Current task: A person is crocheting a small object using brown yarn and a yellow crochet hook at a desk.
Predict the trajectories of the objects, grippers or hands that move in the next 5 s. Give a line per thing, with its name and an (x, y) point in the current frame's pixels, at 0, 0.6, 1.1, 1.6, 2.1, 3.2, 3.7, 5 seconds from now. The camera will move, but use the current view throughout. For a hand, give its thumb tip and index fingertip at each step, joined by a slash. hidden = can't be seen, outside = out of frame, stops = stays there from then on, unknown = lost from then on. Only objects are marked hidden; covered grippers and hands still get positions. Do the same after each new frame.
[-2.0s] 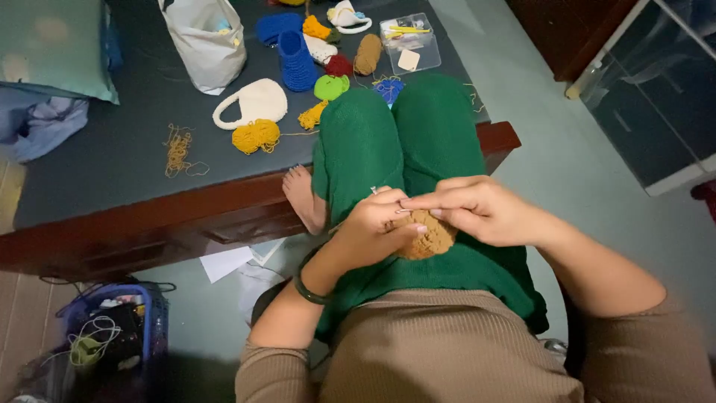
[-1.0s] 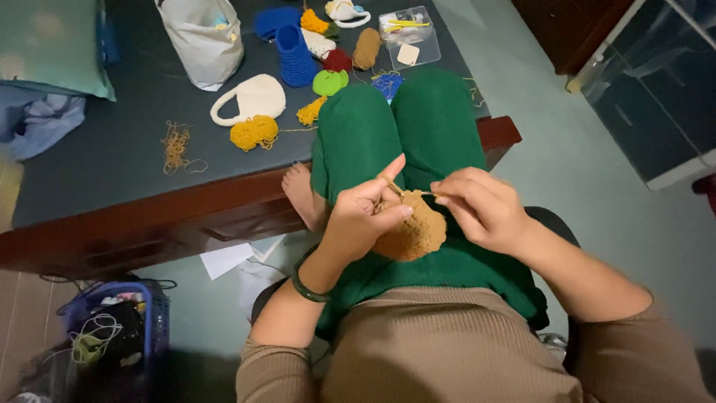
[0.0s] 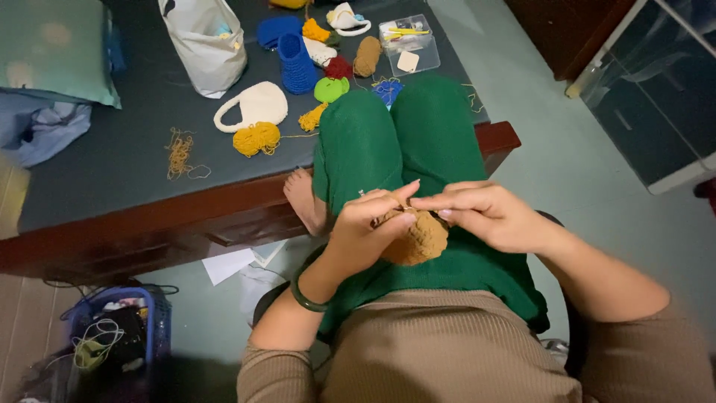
brown crochet piece: (417, 238) (408, 231) (413, 247) (418, 243) (425, 238) (429, 229) (420, 200) (418, 231)
yellow crochet hook: (432, 212) (425, 199) (450, 207) (431, 216) (427, 200) (460, 211) (424, 190) (424, 209)
left hand: (417, 220)/(414, 216) (407, 208)/(395, 169) (405, 230)/(416, 220) (414, 227)/(420, 201) (419, 216)/(419, 181) (405, 232)/(424, 196) (412, 206)/(407, 194) (418, 221)/(415, 201)
right hand: (446, 211)/(419, 203) (428, 200)/(417, 187) (461, 204)/(442, 211) (448, 213)/(418, 206) (435, 202)/(417, 188) (474, 213)/(460, 218) (434, 196)/(426, 197) (444, 206)/(416, 204)

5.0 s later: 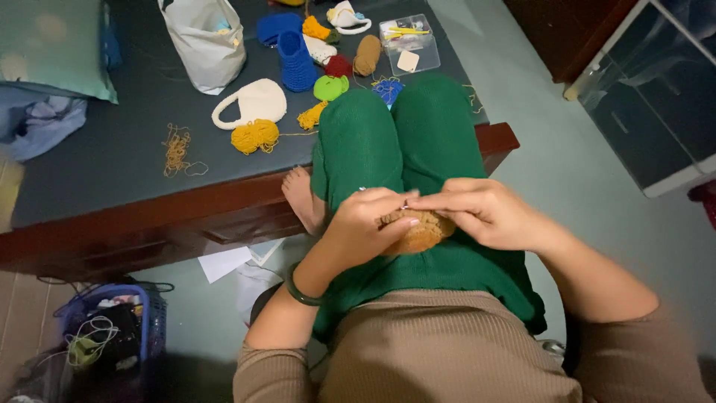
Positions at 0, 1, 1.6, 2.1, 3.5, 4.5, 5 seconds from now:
brown crochet piece: (420, 231) (418, 224) (432, 229) (426, 217) (425, 239) (418, 231) (418, 238)
yellow crochet hook: (425, 208) (434, 199) (437, 220) (448, 203) (421, 213) (431, 199) (435, 205)
left hand: (419, 221)/(416, 200) (416, 216)/(413, 169) (421, 224)/(424, 231) (421, 218)/(419, 180) (419, 230)/(402, 229) (416, 214)/(410, 189) (412, 224)/(405, 221)
right hand: (446, 206)/(417, 204) (437, 201)/(411, 182) (465, 206)/(439, 218) (462, 220)/(434, 206) (436, 212)/(407, 208) (440, 197)/(429, 196) (452, 199)/(441, 202)

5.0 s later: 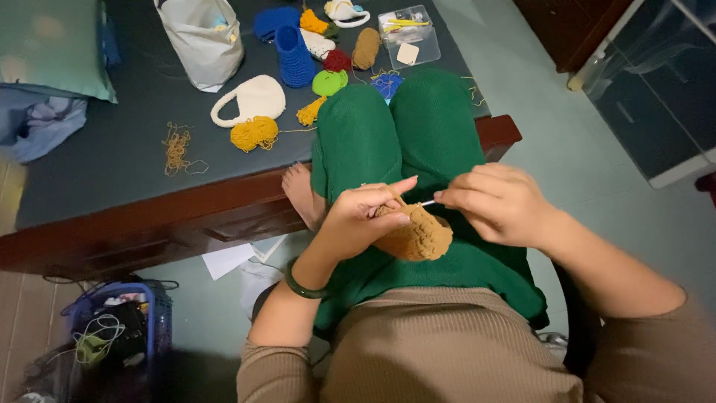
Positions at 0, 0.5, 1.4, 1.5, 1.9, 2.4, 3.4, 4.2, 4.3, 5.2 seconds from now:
left hand: (411, 221)/(404, 218) (412, 220)/(407, 217) (420, 224)/(406, 212) (420, 223)/(406, 211) (408, 212)/(404, 222) (416, 212)/(402, 221) (412, 215)/(410, 217) (414, 220)/(420, 191) (410, 214)/(419, 201) (413, 205)/(402, 173)
right hand: (451, 195)/(440, 199) (455, 199)/(440, 202) (449, 205)/(438, 202) (449, 206)/(438, 203) (452, 209)/(446, 209) (453, 207)/(443, 206) (455, 209)/(441, 207) (448, 206)/(418, 196) (445, 208)/(416, 199) (434, 199)/(427, 188)

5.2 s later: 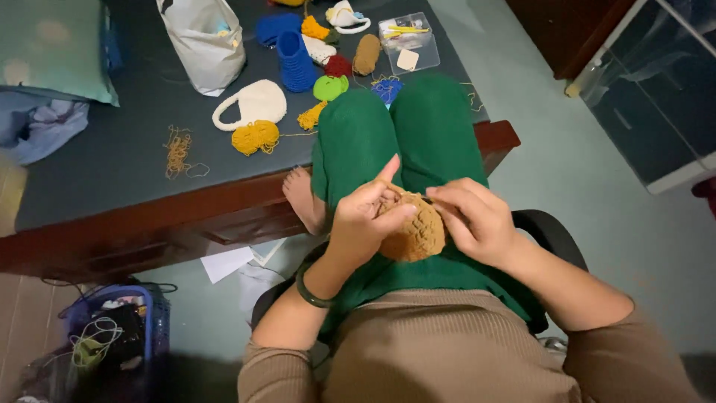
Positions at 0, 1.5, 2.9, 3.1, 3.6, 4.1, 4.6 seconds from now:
brown crochet piece: (414, 231) (419, 238) (419, 248) (420, 235) (404, 189) (420, 220) (420, 230)
yellow crochet hook: (427, 198) (428, 210) (415, 214) (417, 205) (424, 184) (437, 198) (453, 204)
left hand: (413, 209)/(403, 177) (408, 209)/(406, 168) (413, 227)/(416, 199) (404, 209)/(405, 174) (405, 204)/(396, 182) (407, 215)/(410, 202) (404, 218)/(416, 201)
right hand: (434, 203)/(428, 192) (436, 209)/(418, 194) (446, 215)/(415, 210) (444, 207)/(419, 202) (430, 188)/(414, 168) (449, 199)/(431, 196) (468, 209)/(443, 212)

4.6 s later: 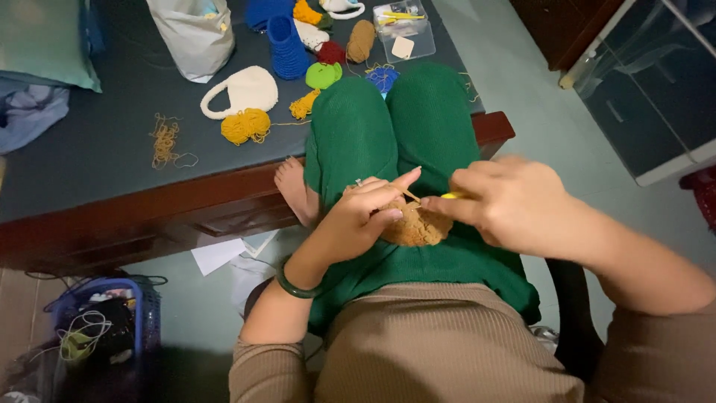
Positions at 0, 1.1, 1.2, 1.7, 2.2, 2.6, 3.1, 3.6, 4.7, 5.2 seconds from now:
brown crochet piece: (416, 223) (417, 215) (422, 218) (423, 227) (426, 223) (418, 225) (423, 235) (416, 206) (414, 217) (417, 222)
yellow crochet hook: (450, 196) (453, 191) (459, 193) (420, 201) (423, 191) (426, 197) (451, 199) (438, 189) (435, 194) (433, 187)
left hand: (400, 210)/(412, 193) (405, 203)/(408, 202) (416, 207)/(414, 210) (420, 218)/(403, 225) (417, 201)/(410, 162) (410, 210)/(403, 175) (405, 218)/(417, 220) (409, 200)/(405, 160) (415, 205)/(400, 201) (413, 211)/(389, 221)
right hand: (465, 202)/(439, 204) (467, 194)/(445, 198) (474, 199)/(447, 201) (444, 199)/(410, 193) (432, 191)/(417, 191) (429, 197)/(408, 186) (460, 198)/(428, 211) (448, 201)/(426, 190) (442, 194)/(416, 189) (441, 186)/(420, 163)

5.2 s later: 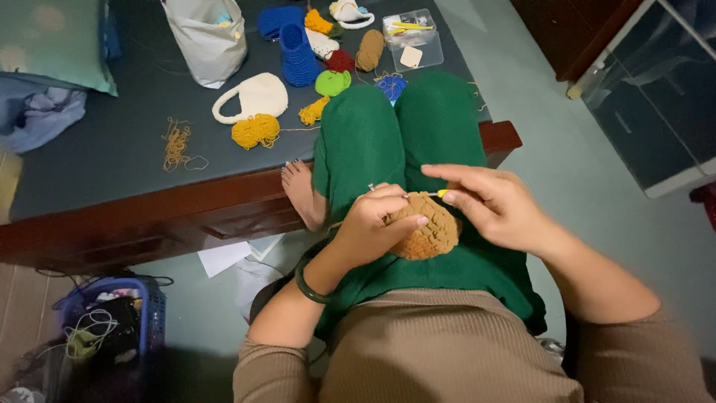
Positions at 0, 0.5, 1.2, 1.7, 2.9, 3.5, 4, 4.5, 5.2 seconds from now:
brown crochet piece: (425, 228) (423, 230) (415, 229) (419, 234) (424, 243) (416, 236) (417, 252) (424, 245) (347, 190)
yellow crochet hook: (442, 194) (425, 204) (429, 196) (437, 195) (435, 212) (432, 197) (453, 206) (439, 212) (404, 187)
left hand: (422, 218)/(397, 227) (419, 221)/(409, 201) (410, 206)/(402, 198) (415, 217)/(409, 173) (411, 216)/(418, 192) (408, 207)/(405, 190) (414, 225)/(417, 226) (420, 222)/(411, 227) (387, 195)/(387, 170)
right hand: (450, 193)/(429, 171) (444, 203)/(418, 198) (431, 198)/(424, 184) (454, 187)/(441, 192) (441, 208)/(411, 200) (436, 198)/(425, 184) (471, 202)/(446, 209) (451, 211)/(424, 203) (411, 184)/(388, 171)

